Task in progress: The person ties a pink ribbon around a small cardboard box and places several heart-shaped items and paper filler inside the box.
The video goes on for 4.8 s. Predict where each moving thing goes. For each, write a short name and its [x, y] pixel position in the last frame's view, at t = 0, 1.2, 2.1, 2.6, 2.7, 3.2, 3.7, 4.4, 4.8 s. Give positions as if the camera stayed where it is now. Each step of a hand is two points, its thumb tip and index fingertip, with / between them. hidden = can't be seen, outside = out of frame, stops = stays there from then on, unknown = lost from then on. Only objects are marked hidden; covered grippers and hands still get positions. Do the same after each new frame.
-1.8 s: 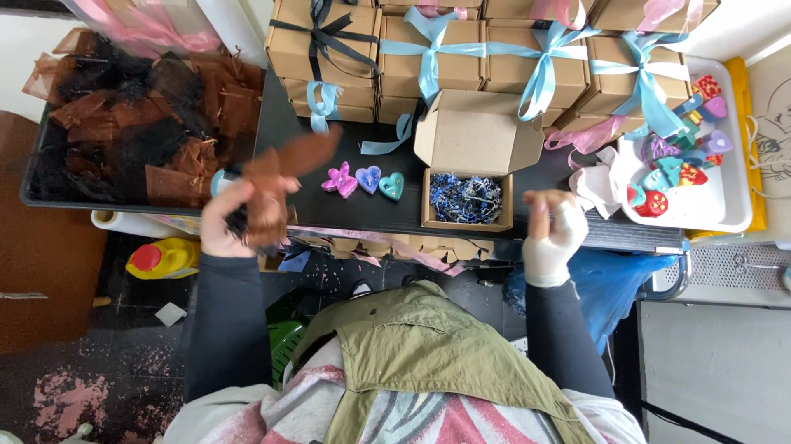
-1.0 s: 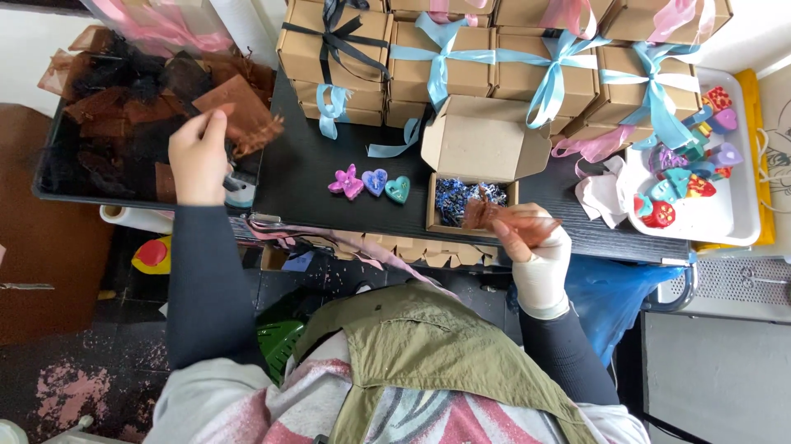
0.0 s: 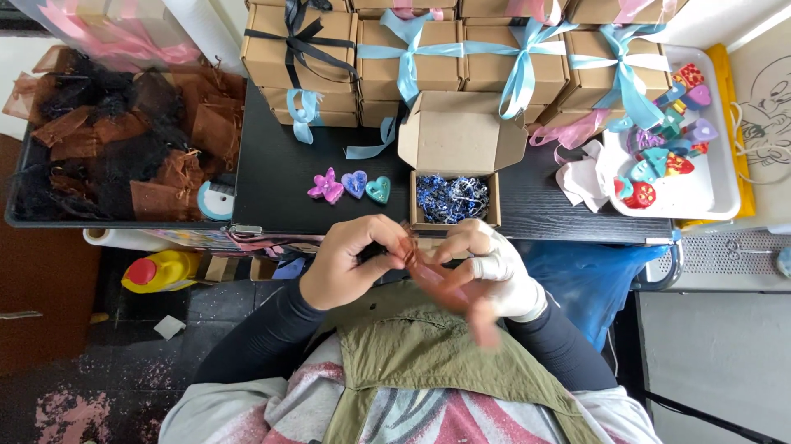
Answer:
pink flower-shaped candle: [326, 186] [326, 186] [315, 182] [440, 242] [444, 249] [454, 249] [465, 245] [455, 243] [459, 245]
brown organza pouch: [442, 284] [395, 266] [297, 236] [398, 247] [405, 249] [427, 255] [437, 265] [438, 252] [444, 258]
left hand: [406, 260]/[392, 251] [401, 303]/[412, 287] [299, 252]/[281, 218] [396, 254]/[395, 220] [404, 256]/[407, 223] [438, 279]/[440, 231] [434, 285]/[443, 250] [449, 280]/[449, 241] [458, 285]/[459, 242]
right hand: [462, 338]/[447, 288] [425, 267]/[430, 253] [329, 205]/[309, 166] [427, 278]/[441, 226] [434, 287]/[445, 230] [441, 293]/[450, 233] [465, 284]/[463, 223] [439, 292]/[443, 233] [443, 281]/[462, 261]

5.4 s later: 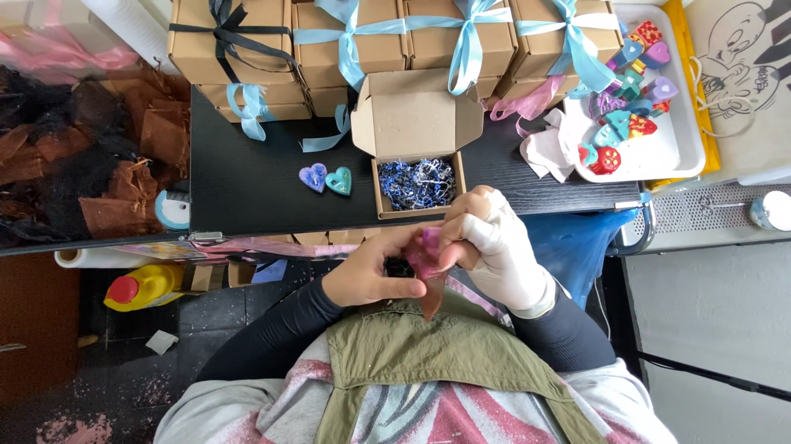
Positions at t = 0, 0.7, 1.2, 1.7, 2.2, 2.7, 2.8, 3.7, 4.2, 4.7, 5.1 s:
pink flower-shaped candle: [428, 250] [430, 271] [424, 261] [414, 258] [431, 262] [420, 262] [421, 259] [414, 263] [410, 265] [412, 246] [411, 208]
brown organza pouch: [428, 271] [431, 263] [433, 252] [422, 246] [433, 251] [428, 249] [429, 248] [419, 256] [412, 262] [423, 230] [428, 198]
left hand: [425, 291]/[443, 229] [411, 241]/[414, 237] [419, 232]/[429, 245] [393, 214]/[412, 221] [398, 240]/[424, 229] [411, 238]/[406, 240] [411, 241]/[406, 240] [437, 277]/[436, 247] [423, 253]/[422, 253] [426, 226]/[423, 190] [411, 230]/[408, 185]
right hand: [431, 266]/[446, 245] [459, 267]/[461, 252] [468, 226]/[464, 230] [453, 242]/[474, 238] [457, 229]/[476, 227] [475, 223]/[493, 224] [475, 223]/[493, 224] [434, 267]/[445, 265] [468, 208]/[485, 194] [422, 230]/[415, 217] [430, 194]/[431, 180]

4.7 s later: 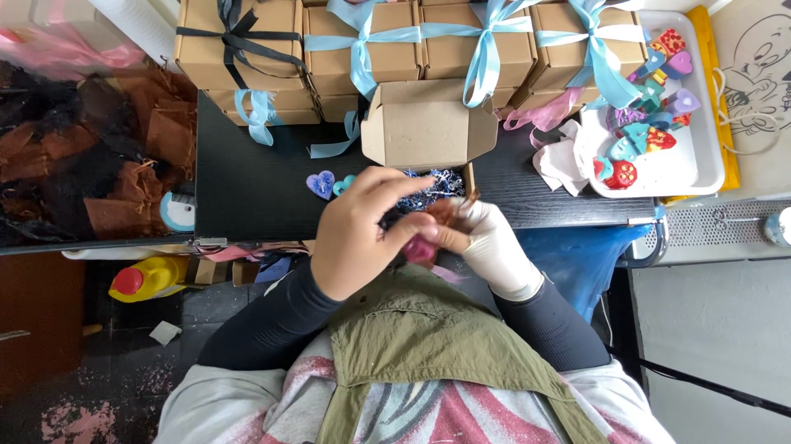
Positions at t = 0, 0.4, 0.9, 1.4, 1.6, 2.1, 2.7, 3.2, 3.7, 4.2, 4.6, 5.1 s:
pink flower-shaped candle: [419, 249] [418, 209] [411, 192] [405, 184] [401, 173] stops
blue-purple heart-shaped candle: [320, 184] [320, 184] [320, 184] [320, 184] [320, 184] [320, 184] [320, 184] [320, 184] [320, 184] [320, 184] [320, 184] [311, 158]
brown organza pouch: [430, 233] [435, 199] [425, 193] [418, 185] [412, 174] stops
black organza pouch: hidden hidden hidden hidden [367, 195] [398, 199] [429, 238] [402, 257] [398, 293] [369, 277] [315, 244] [326, 238]
left hand: [434, 229]/[431, 193] [417, 231]/[416, 186] [397, 202]/[401, 183] [402, 205]/[393, 160] [394, 183]/[395, 157] [368, 196]/[407, 150] [422, 241]/[410, 228] [420, 296]/[402, 227] [385, 299]/[376, 274] [392, 317]/[405, 228] [335, 248]/[323, 230] [336, 236]/[330, 224]
right hand: [428, 231]/[421, 218] [437, 195]/[438, 181] [441, 182]/[445, 173] [443, 181]/[449, 173] [442, 205]/[447, 203] [405, 229]/[418, 218] [457, 234]/[459, 219] [419, 273]/[434, 253] [420, 293]/[437, 280] [386, 274]/[397, 268] [350, 206]/[321, 162] [360, 191]/[337, 154]

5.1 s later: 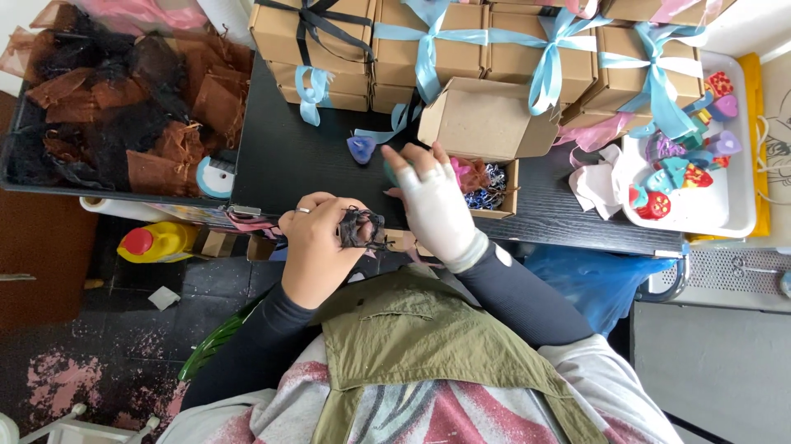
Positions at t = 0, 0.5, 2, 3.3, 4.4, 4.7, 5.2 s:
teal heart-shaped candle: [392, 173] [432, 229] [416, 264] [490, 184] [485, 167] [493, 170] [493, 170]
blue-purple heart-shaped candle: [361, 148] [358, 140] [358, 140] [358, 140] [356, 140] [362, 153] [460, 252]
black organza pouch: [360, 228] [403, 230] [425, 264] [491, 179] [483, 164] [491, 167] [491, 167]
left hand: [369, 228]/[366, 215] [409, 242]/[404, 212] [388, 197]/[406, 222] [439, 208]/[442, 206] [375, 153]/[353, 119] [376, 158]/[364, 142] [472, 283]/[484, 225]
right hand: [397, 188]/[386, 147] [416, 267]/[427, 209] [471, 292]/[493, 286] [494, 180]/[490, 159] [474, 182]/[488, 156] [491, 183]/[512, 165] [472, 261]/[445, 224]

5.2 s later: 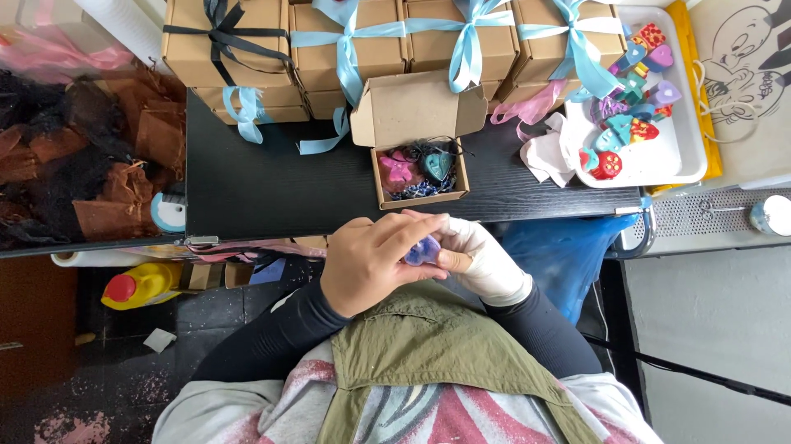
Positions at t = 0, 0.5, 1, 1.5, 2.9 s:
blue-purple heart-shaped candle: [421, 250] [443, 230] [449, 244] [433, 280] [459, 249]
black organza pouch: hidden [364, 216] [378, 217] [391, 242] [422, 262]
left hand: [440, 278]/[437, 220] [389, 239]/[362, 153] [392, 227]/[385, 171] [396, 240]/[382, 183] [436, 303]/[438, 223]
right hand: [438, 256]/[409, 223] [475, 239]/[438, 208] [453, 273]/[441, 225] [442, 313]/[428, 262] [481, 272]/[455, 228]

